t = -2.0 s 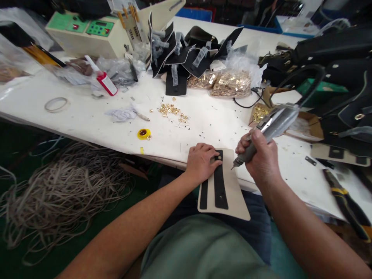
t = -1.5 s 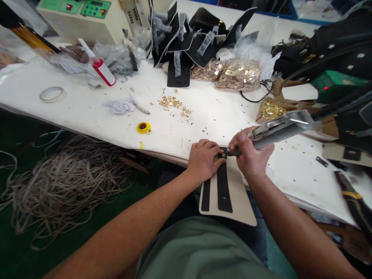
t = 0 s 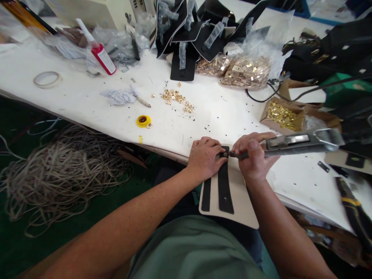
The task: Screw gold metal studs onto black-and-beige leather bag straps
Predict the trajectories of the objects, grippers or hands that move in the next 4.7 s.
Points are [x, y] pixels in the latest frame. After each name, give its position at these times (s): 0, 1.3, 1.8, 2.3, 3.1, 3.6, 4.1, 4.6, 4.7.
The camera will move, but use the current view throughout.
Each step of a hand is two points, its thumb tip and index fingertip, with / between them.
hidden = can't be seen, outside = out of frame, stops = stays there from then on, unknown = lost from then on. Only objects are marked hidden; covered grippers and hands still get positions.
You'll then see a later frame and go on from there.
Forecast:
grey corded electric screwdriver: [288, 144] [250, 140] [243, 136] [243, 136] [243, 136] [243, 136] [243, 136] [248, 141] [248, 140]
right hand: [248, 139]/[253, 145] [250, 144]/[254, 135] [230, 154]/[228, 156] [227, 155]/[228, 158] [227, 154]/[229, 159] [226, 153]/[229, 155] [226, 155]/[228, 157] [246, 146]/[252, 139] [247, 147]/[253, 139]

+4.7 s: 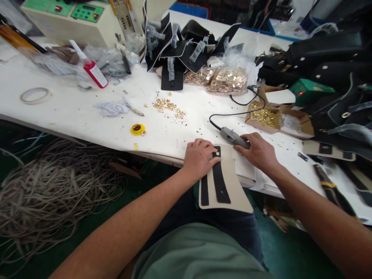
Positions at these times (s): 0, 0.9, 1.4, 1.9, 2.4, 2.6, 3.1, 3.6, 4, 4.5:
grey corded electric screwdriver: [237, 139] [264, 124] [261, 126] [251, 126] [233, 125] [258, 119] [240, 143] [247, 150] stops
black-and-beige leather bag panel with straps: [223, 180] [224, 184] [223, 184] [223, 184] [218, 179] [219, 177] [231, 181] [215, 200] [209, 200] [217, 210]
left hand: [220, 160]/[217, 152] [221, 158]/[218, 152] [221, 158]/[218, 152] [221, 158]/[217, 152] [219, 159]/[215, 152] [219, 158]/[216, 147] [221, 160]/[212, 148] [186, 186]/[182, 181] [185, 214]/[182, 212] [207, 188]/[198, 164]
right hand: [237, 145]/[241, 138] [234, 127]/[235, 134] [229, 130]/[230, 136] [222, 132]/[225, 140] [215, 130]/[220, 138] [244, 120]/[236, 134] [251, 152]/[253, 144] [266, 212]/[246, 198] [237, 179]/[234, 168] [225, 174]/[217, 166]

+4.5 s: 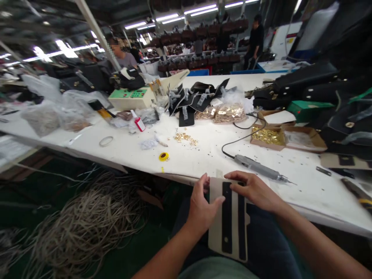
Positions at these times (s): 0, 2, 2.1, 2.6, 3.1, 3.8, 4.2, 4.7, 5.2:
black-and-beige leather bag panel with straps: [228, 218] [196, 209] [202, 216] [241, 234] [241, 231] [235, 222] [232, 211] [226, 206] [226, 207]
left hand: [219, 198]/[209, 178] [197, 212]/[191, 209] [200, 214]/[198, 211] [228, 237]/[236, 232] [231, 236]/[236, 230] [223, 221]/[229, 217] [233, 200]/[235, 196] [231, 181]/[223, 166] [231, 181]/[232, 174]
right hand: [231, 184]/[224, 178] [184, 169]/[188, 173] [197, 182]/[200, 187] [243, 228]/[243, 233] [241, 232]/[241, 234] [240, 239]/[231, 220] [239, 196]/[243, 201] [235, 178]/[242, 182] [234, 177]/[236, 177]

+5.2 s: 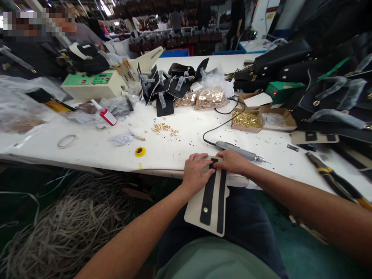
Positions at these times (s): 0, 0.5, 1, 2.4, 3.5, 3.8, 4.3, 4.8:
right hand: [215, 165]/[218, 166] [220, 161]/[219, 156] [255, 152]/[253, 153] [266, 136]/[267, 138] [228, 155]/[229, 158] [213, 164]/[215, 168] stops

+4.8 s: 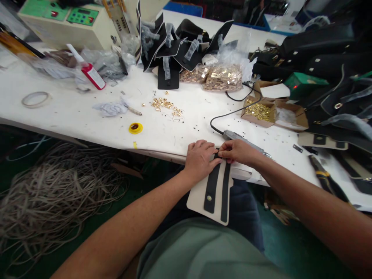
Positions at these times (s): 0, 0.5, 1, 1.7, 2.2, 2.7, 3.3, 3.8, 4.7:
grey corded electric screwdriver: [244, 142] [244, 142] [244, 142] [272, 120] [259, 124] [252, 128] [249, 128] [239, 130] [256, 148]
right hand: [217, 156]/[221, 157] [218, 156]/[222, 157] [226, 150]/[224, 153] [263, 118]/[252, 127] [231, 128]/[234, 138] [223, 133]/[228, 143] [221, 133]/[226, 140] [219, 136]/[221, 142] [231, 187]/[224, 188]

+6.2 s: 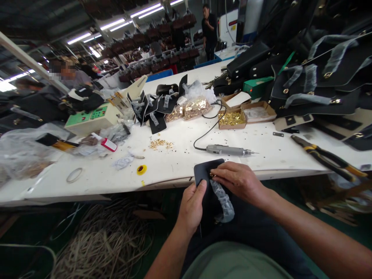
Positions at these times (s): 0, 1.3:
black-and-beige leather bag panel with straps: [213, 194] [219, 183]
left hand: [206, 181]/[213, 181] [213, 186]/[218, 185]
right hand: [216, 179]/[210, 174] [231, 166]/[230, 161]

